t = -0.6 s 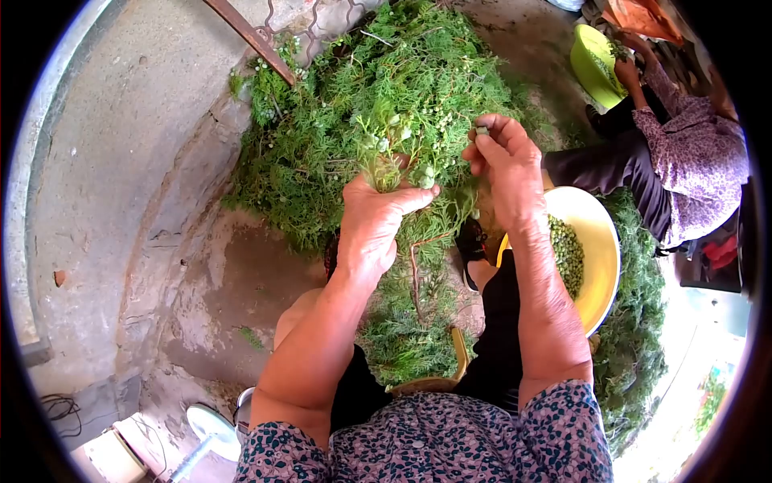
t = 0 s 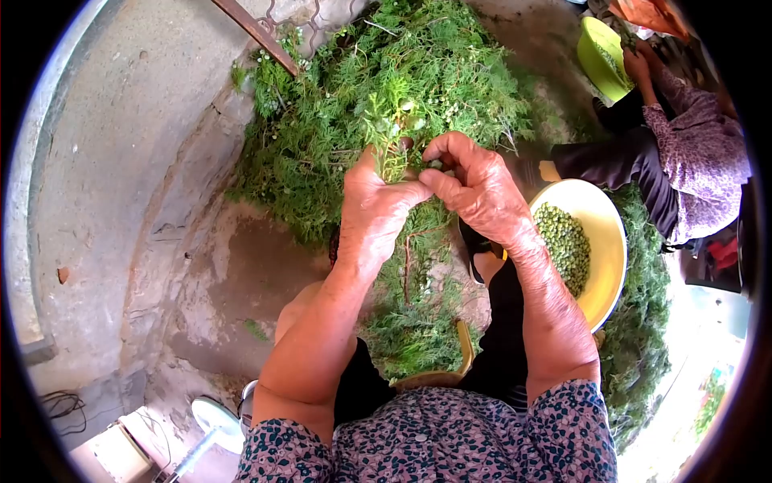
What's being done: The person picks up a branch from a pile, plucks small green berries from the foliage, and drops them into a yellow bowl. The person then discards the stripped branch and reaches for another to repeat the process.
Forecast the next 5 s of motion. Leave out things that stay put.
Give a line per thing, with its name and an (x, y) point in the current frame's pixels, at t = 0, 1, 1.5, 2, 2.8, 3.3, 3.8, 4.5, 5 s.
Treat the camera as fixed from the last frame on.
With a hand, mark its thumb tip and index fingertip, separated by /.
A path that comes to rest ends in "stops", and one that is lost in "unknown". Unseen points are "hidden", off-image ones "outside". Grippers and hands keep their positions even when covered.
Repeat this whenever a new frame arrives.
green cypress branch: (393, 145) (354, 134) (379, 134) (400, 142) (409, 138) (406, 141) (413, 145) (411, 147) (409, 160)
handful of small green berries: (438, 165) hidden hidden hidden hidden hidden (466, 156) (487, 155) (452, 160)
left hand: (429, 184)/(416, 148) (396, 149)/(380, 130) (414, 160)/(401, 143) (427, 170)/(421, 162) (419, 151)/(415, 150) (413, 154)/(411, 154) (420, 160)/(419, 156) (424, 164)/(422, 161) (425, 176)/(427, 179)
right hand: (425, 181)/(429, 164) (420, 170)/(419, 178) (433, 161)/(435, 164) (448, 144)/(442, 160) (432, 151)/(434, 150) (426, 165)/(426, 161) (469, 156)/(461, 138) (507, 129)/(496, 127) (421, 170)/(423, 144)

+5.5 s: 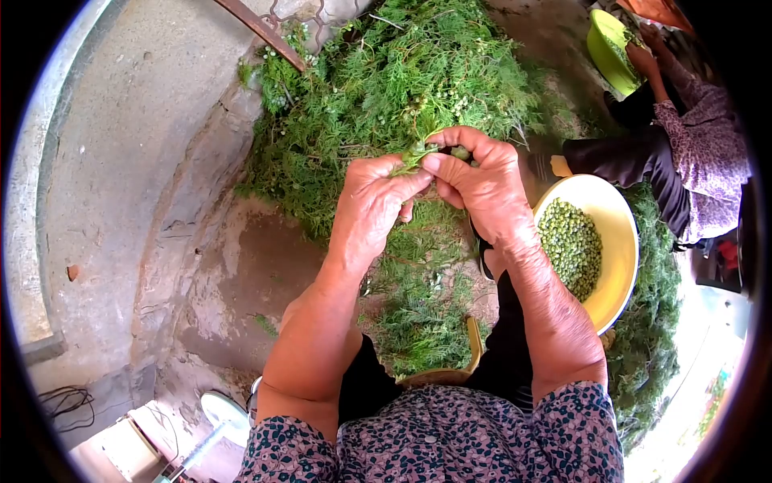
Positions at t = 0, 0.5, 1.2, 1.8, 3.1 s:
green cypress branch: (413, 158) (412, 155) (417, 155) (446, 229) (432, 410)
left hand: (434, 170)/(435, 175) (429, 167)/(433, 170) (429, 170)/(428, 167) (429, 238)/(440, 219) (444, 400)/(447, 394)
right hand: (428, 160)/(429, 151) (449, 146)/(448, 139) (523, 151)/(517, 143) (614, 277)/(611, 268) (459, 421)/(464, 411)

